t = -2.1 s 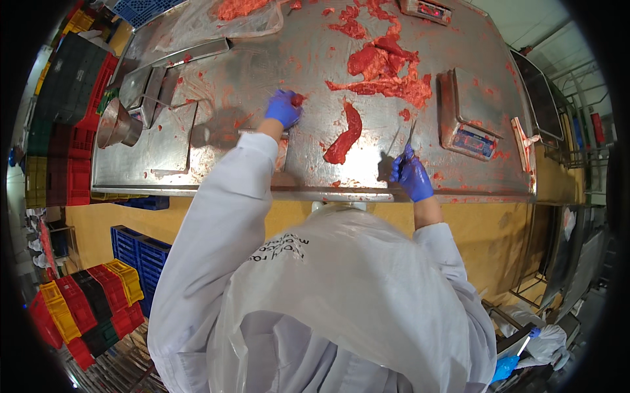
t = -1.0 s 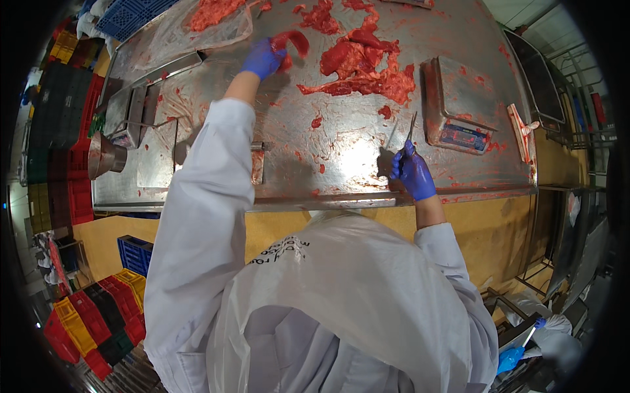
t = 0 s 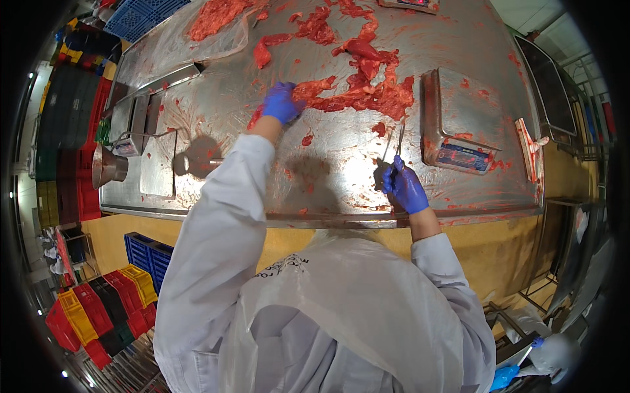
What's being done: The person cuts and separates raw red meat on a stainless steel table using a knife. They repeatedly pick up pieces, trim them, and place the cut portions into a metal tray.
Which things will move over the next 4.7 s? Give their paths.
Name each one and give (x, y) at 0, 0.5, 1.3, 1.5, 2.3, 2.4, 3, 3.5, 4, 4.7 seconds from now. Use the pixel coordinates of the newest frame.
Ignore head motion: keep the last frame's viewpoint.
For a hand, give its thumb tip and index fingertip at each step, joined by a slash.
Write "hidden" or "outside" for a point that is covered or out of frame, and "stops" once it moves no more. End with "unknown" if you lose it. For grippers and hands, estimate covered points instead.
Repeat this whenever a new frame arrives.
metal scissors: (399, 149) (403, 158) (350, 165) (349, 166) (342, 172) (336, 168) (316, 172) (354, 144) (296, 160) (293, 163)
broad red meat piece: (301, 94) (310, 142) (314, 144) (309, 144) (308, 142) (310, 141) (304, 141) (292, 146) (297, 132) (297, 132)
left hand: (298, 100)/(292, 84) (307, 177)/(316, 174) (307, 152)/(295, 141) (304, 151)/(292, 138) (310, 169)/(303, 157) (311, 169)/(306, 155) (291, 168)/(294, 158) (263, 167)/(256, 159) (289, 159)/(285, 151) (276, 150)/(271, 139)
right hand: (399, 156)/(383, 170) (404, 164)/(394, 181) (359, 157)/(359, 183) (358, 163)/(363, 185) (358, 168)/(369, 189) (342, 165)/(355, 182) (324, 167)/(342, 187) (357, 137)/(361, 163) (296, 152)/(306, 170) (300, 157)/(305, 178)

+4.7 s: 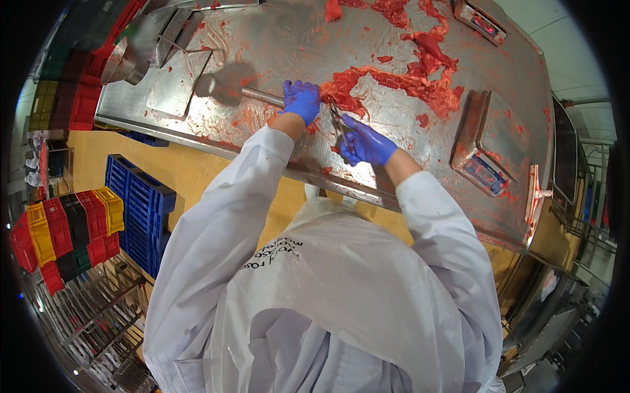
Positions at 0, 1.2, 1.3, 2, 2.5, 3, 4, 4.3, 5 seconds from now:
metal scissors: (337, 118) (349, 89) (365, 90) (402, 140) (396, 128) (413, 129) (421, 145) (406, 134) (364, 131)
broad red meat piece: (343, 92) (365, 79) (368, 81) (369, 86) (365, 104) (376, 101) (378, 96) (359, 97) (362, 100)
fatty meat trimming: hidden (299, 105) (311, 116) outside hidden hidden hidden hidden hidden
left hand: (315, 102)/(313, 90) (324, 115)/(326, 112) (314, 99)/(315, 91) outside (345, 101)/(347, 92) (382, 107)/(379, 98) (369, 81)/(371, 82) (321, 84)/(324, 77) (338, 110)/(339, 100)
right hand: (347, 115)/(343, 138) (359, 86)/(360, 104) (367, 85)/(367, 105) (409, 152)/(400, 171) (399, 128)/(384, 138) (419, 133)/(403, 148) (421, 151)/(408, 164) (407, 142)/(395, 159) (371, 133)/(364, 157)

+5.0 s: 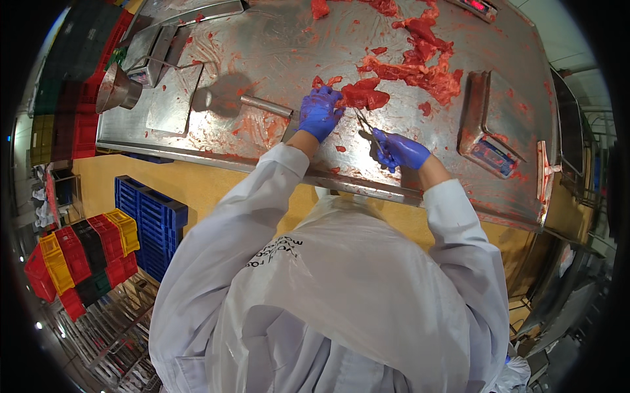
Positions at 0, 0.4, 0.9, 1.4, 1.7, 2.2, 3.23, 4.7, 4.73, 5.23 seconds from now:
metal scissors: (368, 128) (363, 124) (340, 105) (388, 102) (392, 116) (409, 108) (450, 141) (460, 139) (459, 139) (438, 132)
broad red meat piece: (362, 95) (360, 95) (358, 93) (368, 86) (368, 87) (368, 87) (344, 34) (329, 19) stops
fatty meat slab: (438, 83) (438, 83) (438, 83) (438, 83) (438, 83) (438, 83) (438, 83) (382, 95) (370, 98) (354, 115)
small fat trimming: hidden hidden (326, 94) (332, 87) (332, 96) outside hidden hidden hidden hidden
left hand: (339, 108)/(339, 98) (328, 109)/(333, 100) (323, 114)/(331, 109) (331, 94)/(329, 80) (333, 114)/(335, 104) outside (352, 17)/(345, 4) (366, 79)/(366, 73) (350, 81)/(350, 73) (357, 157)/(362, 147)
right hand: (375, 129)/(371, 154) (363, 131)/(377, 142) (343, 108)/(341, 118) (397, 97)/(393, 122) (400, 122)/(394, 142) (417, 119)/(406, 133) (451, 150)/(440, 163) (463, 149)/(450, 159) (461, 149)/(448, 159) (440, 141)/(428, 156)

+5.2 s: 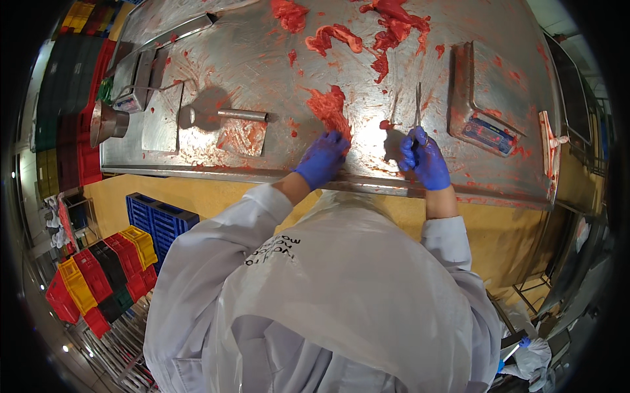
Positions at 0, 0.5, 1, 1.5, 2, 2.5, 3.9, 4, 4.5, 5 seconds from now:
metal scissors: (417, 116) (391, 112) (390, 116) (318, 123) (340, 126) (403, 118) (355, 132) (375, 129) (417, 114) (423, 131)
fatty meat slab: (330, 111) (324, 136) (347, 68) (344, 82) (341, 82) (353, 61) (338, 86) (343, 86) (309, 88) (292, 86)
left hand: (340, 153)/(343, 141) (349, 97)/(345, 89) (295, 73)/(301, 67) (306, 113)/(302, 107) (313, 56)/(305, 42) (352, 30)/(363, 30) (313, 54)/(311, 39) (333, 87)/(337, 73) (287, 81)/(285, 76) (363, 75)/(364, 63)
right hand: (421, 126)/(410, 143) (397, 120)/(386, 136) (394, 129)/(375, 137) (322, 122)/(329, 142) (345, 133)/(342, 146) (408, 130)/(391, 139) (361, 142)/(350, 154) (381, 138)/(365, 147) (422, 127)/(408, 141) (423, 141)/(418, 159)

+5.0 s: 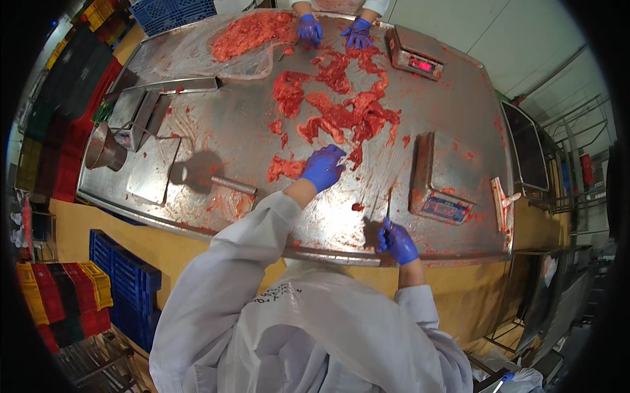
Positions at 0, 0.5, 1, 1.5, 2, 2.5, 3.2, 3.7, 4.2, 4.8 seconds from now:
metal scissors: (388, 211) (393, 221) (390, 216) (395, 220) (393, 221) (378, 215) (366, 213) (371, 214) (373, 209) (354, 190)
fatty meat slab: (286, 169) (286, 169) (286, 169) (286, 169) (282, 173) (266, 173) (295, 188) hidden hidden hidden
fat-edged meat strip: (320, 127) (320, 127) (320, 127) (320, 127) (320, 127) (320, 127) (320, 127) (320, 127) (320, 127) (325, 139)
long ragged meat piece: (364, 116) (363, 116) (359, 101) (400, 142) (382, 142) stops
left hand: (340, 163)/(342, 152) (346, 139)/(348, 135) (347, 77)/(345, 79) (402, 149)/(401, 147) (270, 169)/(270, 163) (266, 165)/(262, 160) (297, 187)/(298, 183) (274, 72)/(266, 62) (310, 119)/(311, 110) (315, 138)/(311, 136)
right hand: (388, 220)/(383, 235) (391, 226)/(388, 241) (388, 224)/(384, 237) (392, 226)/(387, 240) (392, 228)/(387, 245) (378, 222)/(374, 231) (365, 218)/(362, 233) (369, 221)/(365, 235) (370, 215)/(366, 227) (359, 192)/(348, 211)

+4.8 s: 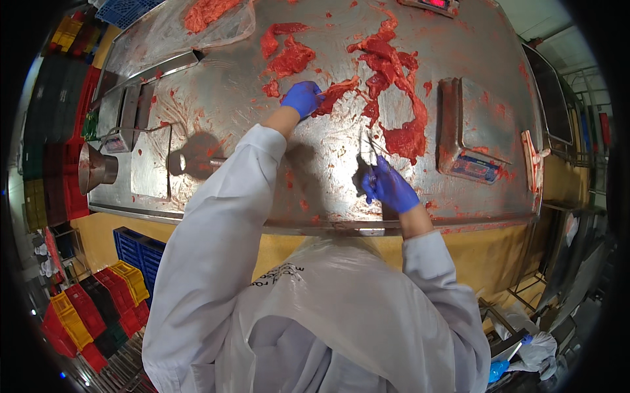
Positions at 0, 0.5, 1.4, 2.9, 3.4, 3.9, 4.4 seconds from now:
metal scissors: (374, 154) (334, 122) (371, 149) (424, 184) (438, 194) (493, 213) (471, 182)
long ragged meat piece: (401, 93) (401, 93) (401, 93) (386, 100) (396, 102) (388, 97) (388, 97)
left hand: (322, 94)/(316, 91) (315, 106)/(310, 102) (308, 100)/(296, 89) (351, 120)/(356, 113) (406, 58)/(411, 44) (418, 9)/(413, 6) (381, 73)/(371, 56)
right hand: (380, 157)/(369, 179) (342, 112)/(346, 142) (375, 157)/(369, 177) (424, 193)/(410, 195) (440, 204)/(431, 217) (492, 230)/(481, 232) (468, 203)/(457, 208)

